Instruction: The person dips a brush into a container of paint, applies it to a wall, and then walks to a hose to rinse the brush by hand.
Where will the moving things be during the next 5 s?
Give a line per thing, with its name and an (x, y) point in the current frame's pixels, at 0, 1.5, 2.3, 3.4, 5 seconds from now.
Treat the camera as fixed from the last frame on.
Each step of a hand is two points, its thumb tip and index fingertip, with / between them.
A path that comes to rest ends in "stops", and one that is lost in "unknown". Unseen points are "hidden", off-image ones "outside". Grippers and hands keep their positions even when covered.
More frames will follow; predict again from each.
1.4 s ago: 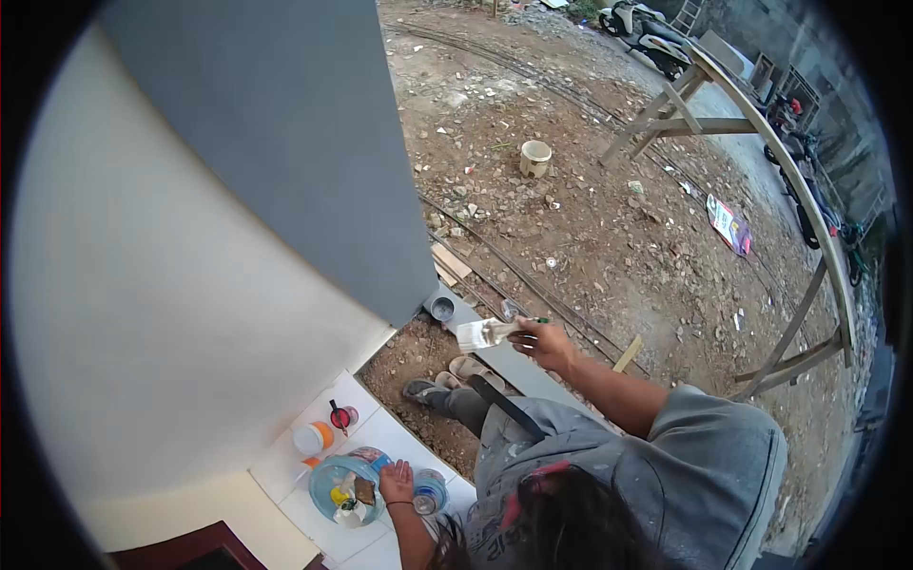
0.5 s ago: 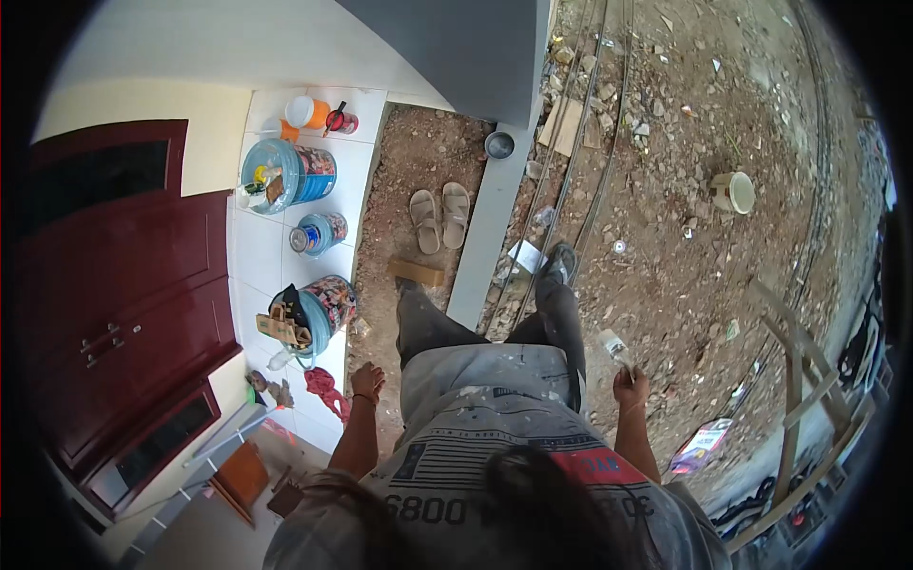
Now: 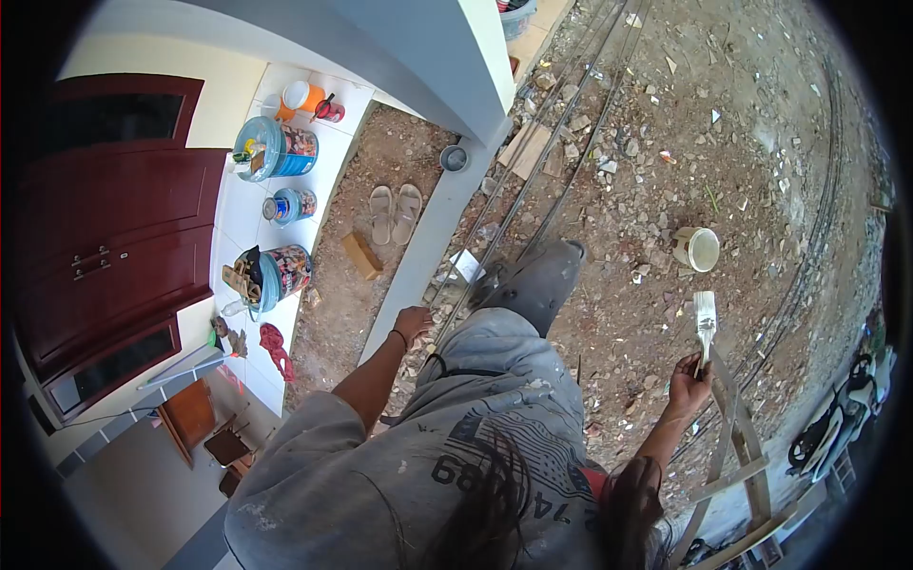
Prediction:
paintbrush with white paint: (706, 323) (822, 124) hidden hidden hidden
left hand: (427, 306)/(428, 310) (693, 64)/(697, 68) unknown
right hand: (709, 361)/(706, 354) (818, 128)/(817, 129) unknown

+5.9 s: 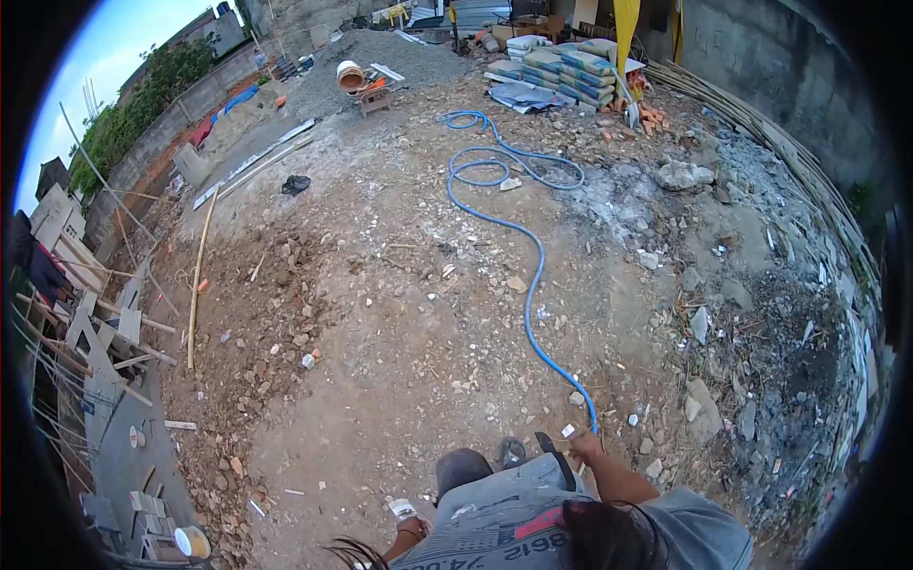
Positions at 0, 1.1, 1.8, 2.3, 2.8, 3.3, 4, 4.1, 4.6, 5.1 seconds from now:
paintbrush with white paint: (405, 512) (373, 163) (377, 114) (410, 76) (428, 89) (447, 74) (486, 49) (490, 47) (528, 51) (553, 46)
long blue water hose: (485, 161) (485, 161) (485, 161) (485, 161) (500, 155) (496, 119) (481, 88) (479, 83) (521, 95) (528, 92)
left hand: (416, 507)/(419, 510) (378, 167)/(379, 167) (379, 117)/(379, 116) (411, 78)/(412, 79) (430, 90)/(429, 91) (444, 74)/(443, 75) (479, 52)/(481, 54) (485, 51)/(486, 52) (523, 52)/(523, 53) (548, 46)/(548, 47)
right hand: (572, 436)/(570, 443) (478, 203)/(480, 209) (457, 111)/(457, 112) (466, 116)/(466, 118) (479, 131)/(483, 133) (470, 93)/(470, 96) (482, 30)/(480, 31) (485, 21)/(483, 22) (525, 50)/(521, 54) (530, 48)/(528, 50)

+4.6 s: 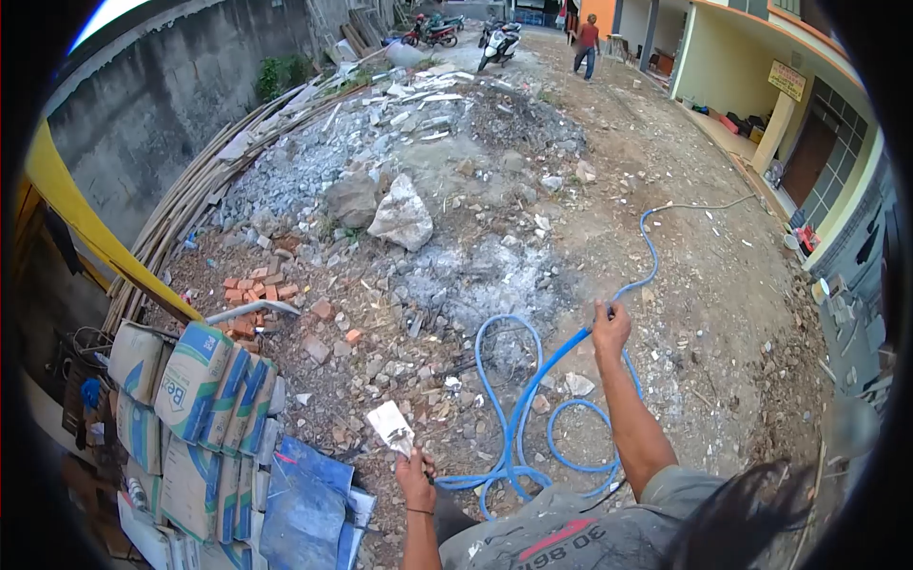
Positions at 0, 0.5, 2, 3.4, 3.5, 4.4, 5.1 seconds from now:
paintbrush with white paint: (397, 433) (280, 390) (374, 223) (413, 282) stops
long blue water hose: (519, 405) (473, 407) (418, 343) (433, 341) (433, 339) (478, 412) (487, 424)
left hand: (414, 445)/(418, 445) (288, 403)/(293, 406) (373, 234)/(377, 234) (412, 285)/(416, 284) (411, 285)/(414, 281) (416, 283)/(421, 283) (407, 269)/(419, 278)
right hand: (597, 297)/(607, 309) (565, 303)/(565, 311) (371, 255)/(385, 253) (415, 277)/(423, 277) (413, 276)/(417, 274) (409, 282)/(412, 285) (412, 283)/(414, 287)

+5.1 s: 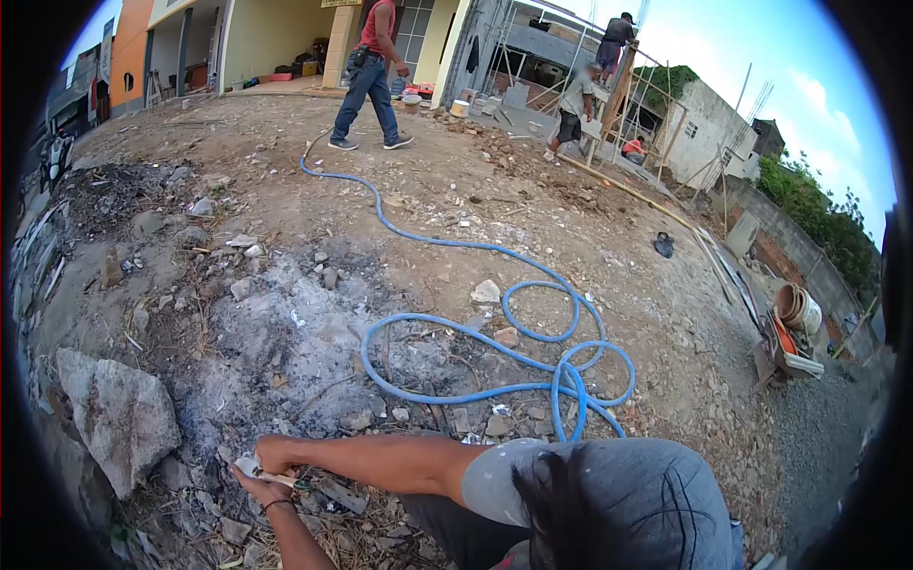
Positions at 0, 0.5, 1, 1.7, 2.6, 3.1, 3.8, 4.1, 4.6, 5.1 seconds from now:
paintbrush with white paint: (260, 472) (266, 467) (280, 470) (281, 473) (290, 477) (286, 470) stops
long blue water hose: (566, 382) (570, 378) (527, 402) (458, 405) (439, 404) (431, 401) (422, 400) (425, 395) (428, 390) (507, 399)
left hand: (230, 461)/(252, 450) (246, 454)/(269, 449) (264, 456)/(262, 449) (267, 457)/(261, 451) (251, 464)/(260, 458) (270, 459)/(265, 457) (277, 468)/(261, 454) (279, 465)/(265, 455) (280, 464)/(267, 455) (281, 464)/(275, 458)

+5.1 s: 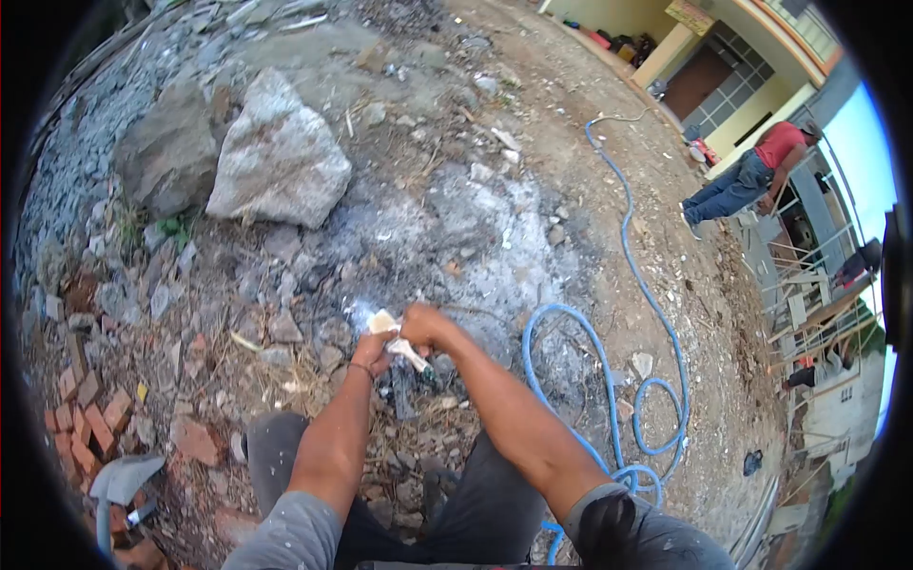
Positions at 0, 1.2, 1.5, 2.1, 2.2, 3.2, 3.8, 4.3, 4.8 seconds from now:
paintbrush with white paint: (395, 339) (381, 337) (373, 336) (376, 322) (381, 323) (369, 329) (370, 317) stops
long blue water hose: (622, 467) (653, 479) (648, 478) (646, 483) (647, 484) (638, 480) (646, 483) (650, 489) (643, 480)
left hand: (395, 331)/(394, 321) (372, 300)/(392, 311) (344, 305)/(382, 311) (365, 305)/(376, 304) (371, 308)/(378, 301) (340, 299)/(373, 299) (370, 299)/(384, 301) (375, 304)/(382, 305) (378, 313)/(379, 305)
right hand: (406, 328)/(411, 336) (403, 328)/(414, 340) (394, 331)/(404, 341) (400, 329)/(411, 338) (402, 328)/(413, 337) (384, 334)/(386, 332) (390, 325)/(400, 332) (397, 325)/(408, 339) (399, 328)/(406, 340)

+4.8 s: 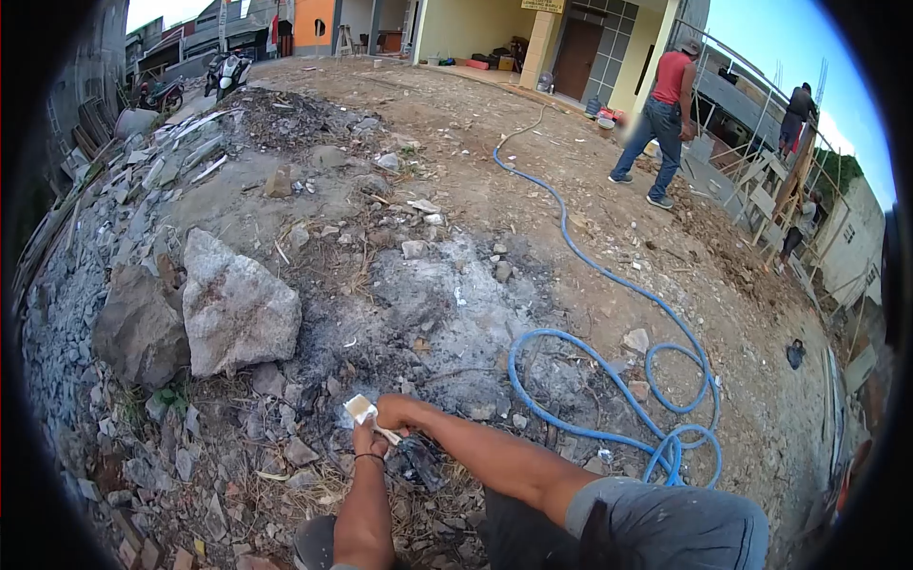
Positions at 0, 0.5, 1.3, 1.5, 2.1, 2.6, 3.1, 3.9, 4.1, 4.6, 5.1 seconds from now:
long blue water hose: (666, 447) (623, 454) (660, 445) (667, 445) (676, 445) stops
left hand: (371, 410)/(370, 403) (360, 406)/(372, 409) (356, 411)/(374, 413) (365, 407)/(369, 406) (364, 410)/(371, 408) (366, 407)/(376, 408) (375, 404)/(376, 408) (372, 405)/(377, 409) (348, 411)/(371, 414) (383, 403)/(385, 404) (382, 402)/(382, 398)
right hand: (386, 417)/(397, 424) (390, 411)/(400, 417) (382, 419)/(397, 422) (385, 417)/(401, 422) (394, 418)/(403, 425) (387, 417)/(401, 425) (390, 416)/(399, 420) (397, 415)/(403, 421) (400, 418)/(406, 424) stops

